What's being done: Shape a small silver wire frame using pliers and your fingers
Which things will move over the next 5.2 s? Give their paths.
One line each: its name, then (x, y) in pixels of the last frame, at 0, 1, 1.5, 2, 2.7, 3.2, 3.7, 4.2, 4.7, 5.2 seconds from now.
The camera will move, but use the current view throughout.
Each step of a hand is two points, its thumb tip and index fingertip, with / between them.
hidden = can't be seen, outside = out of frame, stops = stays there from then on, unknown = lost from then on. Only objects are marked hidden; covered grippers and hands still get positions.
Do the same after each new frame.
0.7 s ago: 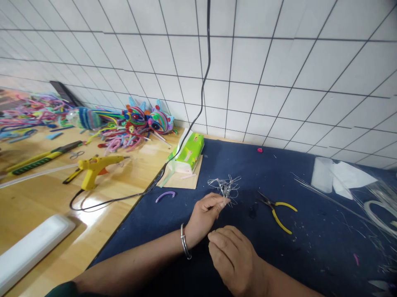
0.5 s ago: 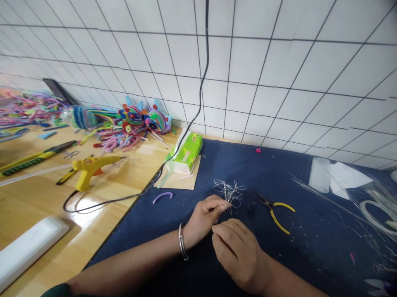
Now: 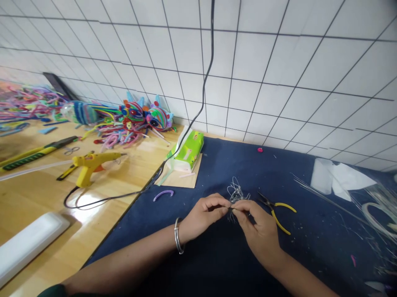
small silver wire frame: (235, 196) (227, 203) (226, 210) (226, 204) (236, 197) (234, 195) (227, 209) (228, 207) (230, 216) (231, 230)
left hand: (228, 209)/(233, 208) (221, 212)/(235, 212) (228, 204)/(228, 219) (229, 211)/(232, 210) (223, 216)/(230, 213) (216, 212)/(227, 213) (216, 212)/(222, 207) (219, 209)/(225, 209) (221, 209)/(230, 206) (226, 212)/(230, 216)
right hand: (238, 212)/(235, 212) (248, 199)/(245, 202) (239, 217)/(235, 220) (226, 233)/(218, 233) (232, 221)/(226, 222) (233, 213)/(231, 214) (228, 223)/(224, 219) (233, 219)/(230, 215) (235, 217)/(231, 214) (239, 224)/(235, 221)

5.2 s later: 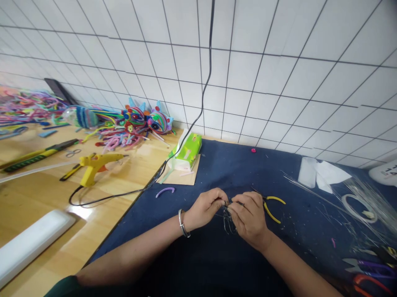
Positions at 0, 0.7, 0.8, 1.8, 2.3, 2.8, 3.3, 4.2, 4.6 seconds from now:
small silver wire frame: (228, 214) (228, 223) (228, 223) (233, 225) (233, 221) (229, 204) (227, 214) (226, 211) (228, 206)
left hand: (223, 200)/(226, 204) (226, 208)/(226, 212) (226, 208)/(226, 211) (223, 212)/(224, 215) (221, 209)/(223, 211) (221, 207)/(223, 209) (229, 205)/(226, 208) (229, 202)/(226, 206) (224, 205)/(223, 208)
right hand: (234, 209)/(230, 207) (234, 211)/(231, 213) (234, 210)/(232, 213) (232, 209)/(242, 207) (233, 204)/(239, 205) (233, 207)/(232, 210) (236, 206)/(234, 212) (235, 206)/(231, 210) (235, 206)/(230, 208)

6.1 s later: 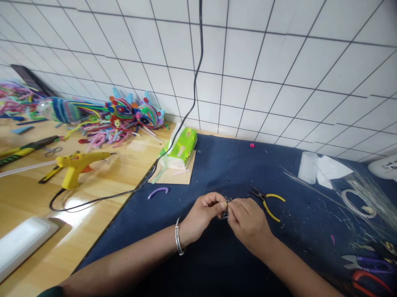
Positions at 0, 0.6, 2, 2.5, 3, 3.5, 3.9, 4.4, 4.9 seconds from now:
small silver wire frame: (226, 210) (224, 212) (225, 221) (223, 221) (227, 209) (227, 206) (230, 207) stops
left hand: (227, 204)/(225, 209) (227, 219)/(227, 206) (218, 217)/(222, 212) (218, 215)/(220, 210) (223, 212)/(225, 193) (220, 205)/(223, 192) (225, 208)/(227, 195) (227, 210)/(228, 198) (220, 208)/(222, 202)
right hand: (232, 208)/(230, 213) (234, 204)/(229, 207) (251, 195)/(246, 198) (253, 197)/(249, 198) (241, 199)/(236, 197) (234, 205)/(228, 201) (237, 208)/(233, 205) (235, 217)/(235, 207) (236, 207)/(236, 203)

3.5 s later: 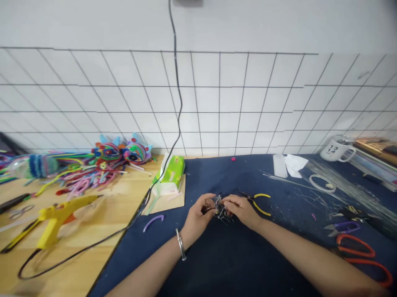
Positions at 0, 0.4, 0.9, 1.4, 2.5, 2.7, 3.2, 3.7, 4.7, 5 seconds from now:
small silver wire frame: (221, 208) (224, 208) (223, 207) (223, 206) (218, 209) (219, 206) (213, 204) stops
left hand: (215, 210)/(215, 197) (220, 211)/(219, 199) (222, 212)/(220, 201) (216, 212)/(216, 206) (212, 211)/(213, 212) (216, 215)/(216, 211) (204, 202)/(207, 205) (206, 203)/(208, 205) (212, 209)/(213, 207) (211, 208)/(211, 203)
right hand: (226, 204)/(221, 204) (228, 206)/(225, 206) (229, 214)/(227, 206) (229, 206)/(228, 204) (223, 212)/(219, 205) (221, 219)/(211, 211) (243, 194)/(240, 196) (244, 203)/(243, 206) (226, 207)/(228, 207) (228, 204)/(227, 202)

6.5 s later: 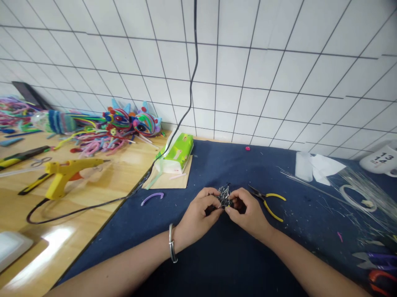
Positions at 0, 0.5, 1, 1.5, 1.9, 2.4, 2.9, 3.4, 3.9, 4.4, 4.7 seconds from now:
left hand: (219, 209)/(221, 210) (213, 197)/(213, 200) (211, 198)/(220, 195) (230, 203)/(227, 198) (224, 196)/(226, 199) (213, 192)/(214, 196) (212, 192)/(214, 195) (210, 187)/(212, 194) (213, 200)/(216, 196) (221, 208)/(222, 206) (217, 207)/(223, 209)
right hand: (230, 209)/(231, 201) (239, 201)/(236, 195) (237, 202)/(235, 198) (235, 205)/(233, 202) (234, 207)/(232, 204) (239, 200)/(236, 197) (236, 204)/(237, 203) (236, 208)/(235, 203) (235, 209)/(234, 205) (233, 210)/(232, 206) (232, 212)/(231, 207)

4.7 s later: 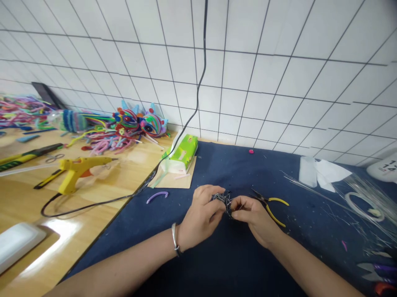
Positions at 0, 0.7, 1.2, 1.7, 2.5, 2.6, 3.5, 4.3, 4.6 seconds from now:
right hand: (234, 215)/(233, 210) (231, 215)/(231, 210) (233, 214)/(233, 210) (231, 213)/(231, 210) (234, 215)/(231, 216) (235, 214)/(231, 212) (235, 210)/(235, 214) (239, 218)/(237, 219) (246, 210)/(245, 213)

